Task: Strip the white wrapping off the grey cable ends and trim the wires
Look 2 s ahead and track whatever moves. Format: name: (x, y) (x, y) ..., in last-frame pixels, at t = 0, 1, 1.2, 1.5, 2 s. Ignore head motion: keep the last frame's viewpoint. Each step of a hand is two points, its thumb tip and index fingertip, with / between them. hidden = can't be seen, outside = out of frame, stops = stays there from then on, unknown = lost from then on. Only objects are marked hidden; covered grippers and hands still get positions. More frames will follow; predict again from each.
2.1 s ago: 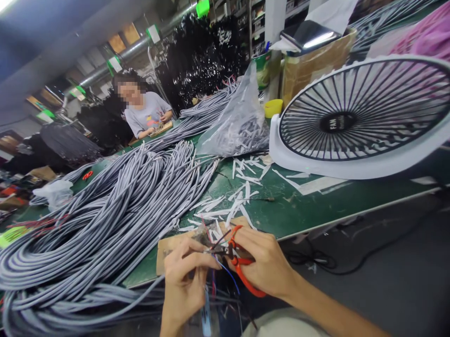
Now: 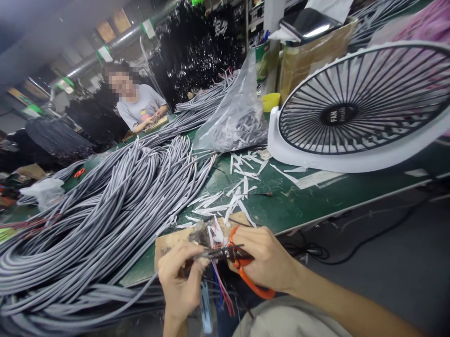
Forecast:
right hand: (239, 248)/(246, 262) (232, 253)/(242, 270) (231, 253)/(241, 270) (233, 254)/(241, 267) (247, 247)/(244, 251)

